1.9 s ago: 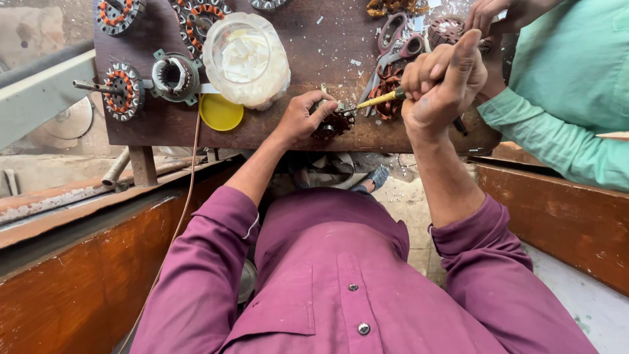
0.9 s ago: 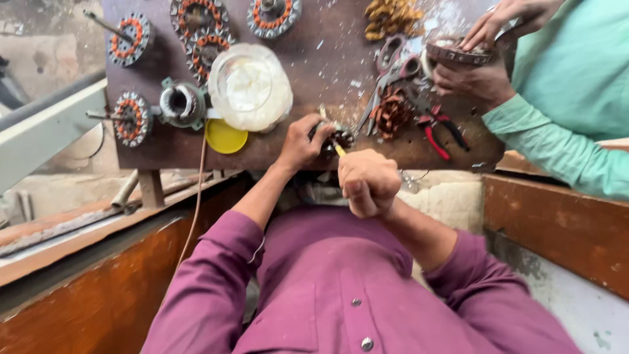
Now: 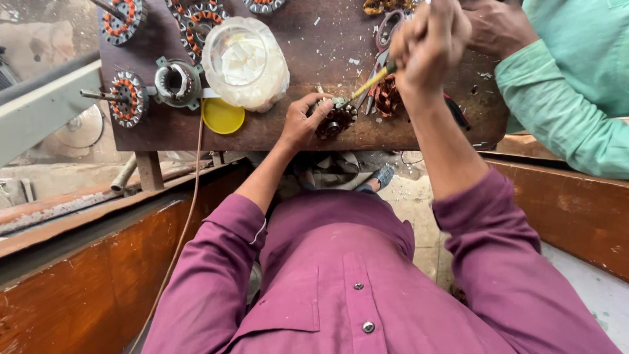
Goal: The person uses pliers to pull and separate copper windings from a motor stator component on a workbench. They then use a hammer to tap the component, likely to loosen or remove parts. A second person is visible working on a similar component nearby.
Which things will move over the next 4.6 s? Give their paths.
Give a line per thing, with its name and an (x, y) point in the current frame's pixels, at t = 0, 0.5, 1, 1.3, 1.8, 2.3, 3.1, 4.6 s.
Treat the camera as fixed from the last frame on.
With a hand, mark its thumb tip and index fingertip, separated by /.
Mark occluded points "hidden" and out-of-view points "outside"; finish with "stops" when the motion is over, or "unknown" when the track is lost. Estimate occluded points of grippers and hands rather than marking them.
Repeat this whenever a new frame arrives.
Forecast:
yellow-shafted pointed hand tool: (376, 79) (347, 80) (377, 97) (379, 84) (350, 95) (385, 91) (361, 73) (380, 85)
right hand: outside/(418, 32) outside/(365, 22) (458, 55)/(430, 80) (443, 41)/(419, 69) (371, 25)/(357, 71) (465, 39)/(436, 70) outside/(382, 22) (455, 31)/(426, 59)

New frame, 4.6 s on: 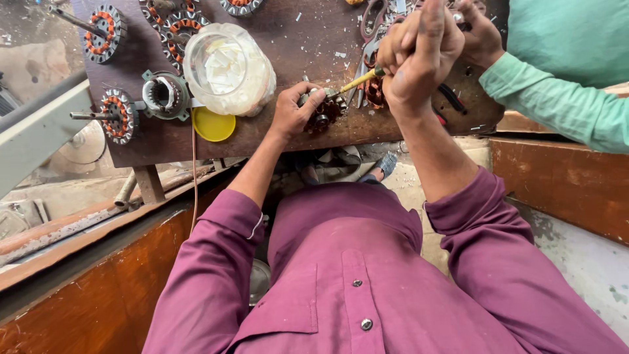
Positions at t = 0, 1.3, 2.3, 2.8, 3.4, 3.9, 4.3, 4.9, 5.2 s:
yellow-shafted pointed hand tool: (366, 78) (346, 66) (361, 77) (348, 82) (331, 89) (361, 85) (355, 80) (344, 76) (346, 79)
small dark motor stator with copper windings: (322, 110) (323, 111) (321, 110) (309, 105) (318, 110) (309, 111) (312, 112) (311, 113) (304, 113)
left hand: (323, 92)/(322, 93) (321, 96)/(318, 89) (320, 93)/(318, 92) (318, 98)/(315, 96) (311, 93)/(309, 92) (301, 94)/(303, 90) (308, 94)/(309, 95) stops
right hand: (437, 13)/(411, 44) outside (415, 13)/(397, 46) (324, 93)/(327, 97) (344, 14)/(335, 49) (440, 20)/(412, 57) (430, 1)/(402, 41) outside/(376, 8) outside/(345, 29)

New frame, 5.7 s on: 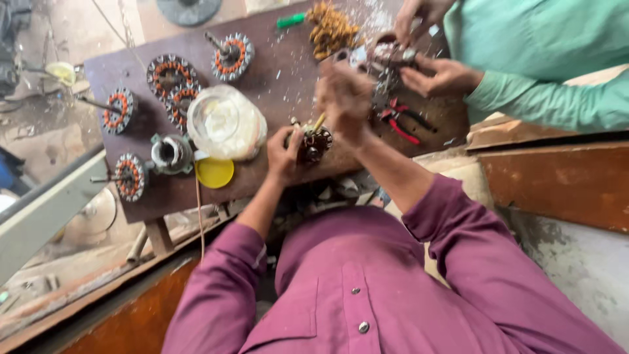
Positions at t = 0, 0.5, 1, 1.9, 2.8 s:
yellow-shafted pointed hand tool: (320, 120) (333, 105) (311, 116) (349, 113) (334, 112)
right hand: (342, 73)/(323, 88) (363, 28)/(351, 62) (316, 61)/(314, 92) (404, 61)/(385, 89) (364, 47)/(349, 65)

